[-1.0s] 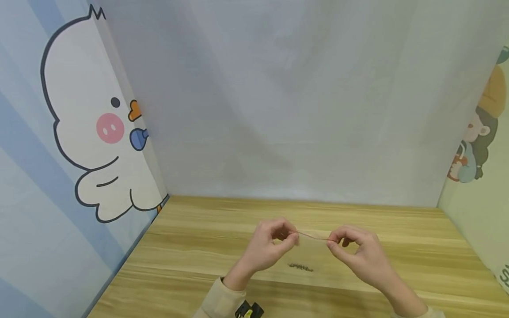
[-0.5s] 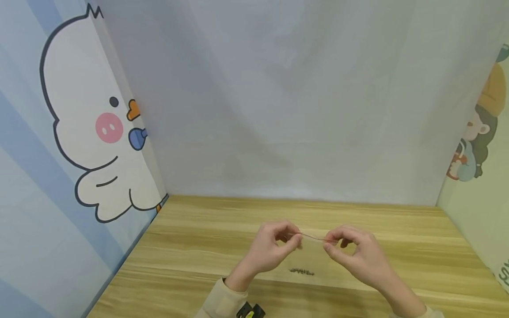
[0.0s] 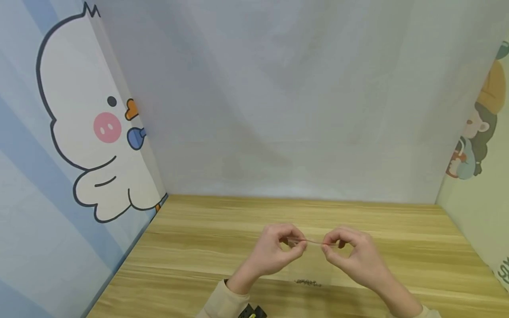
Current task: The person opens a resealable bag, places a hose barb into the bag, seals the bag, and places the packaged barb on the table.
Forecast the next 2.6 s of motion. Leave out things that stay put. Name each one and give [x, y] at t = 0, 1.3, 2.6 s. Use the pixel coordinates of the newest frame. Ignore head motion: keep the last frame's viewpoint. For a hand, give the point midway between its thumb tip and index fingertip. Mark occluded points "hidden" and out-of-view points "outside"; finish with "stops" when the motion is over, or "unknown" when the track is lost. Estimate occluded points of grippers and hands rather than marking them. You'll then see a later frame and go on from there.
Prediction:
left hand: [301, 240] [296, 245] [291, 232]

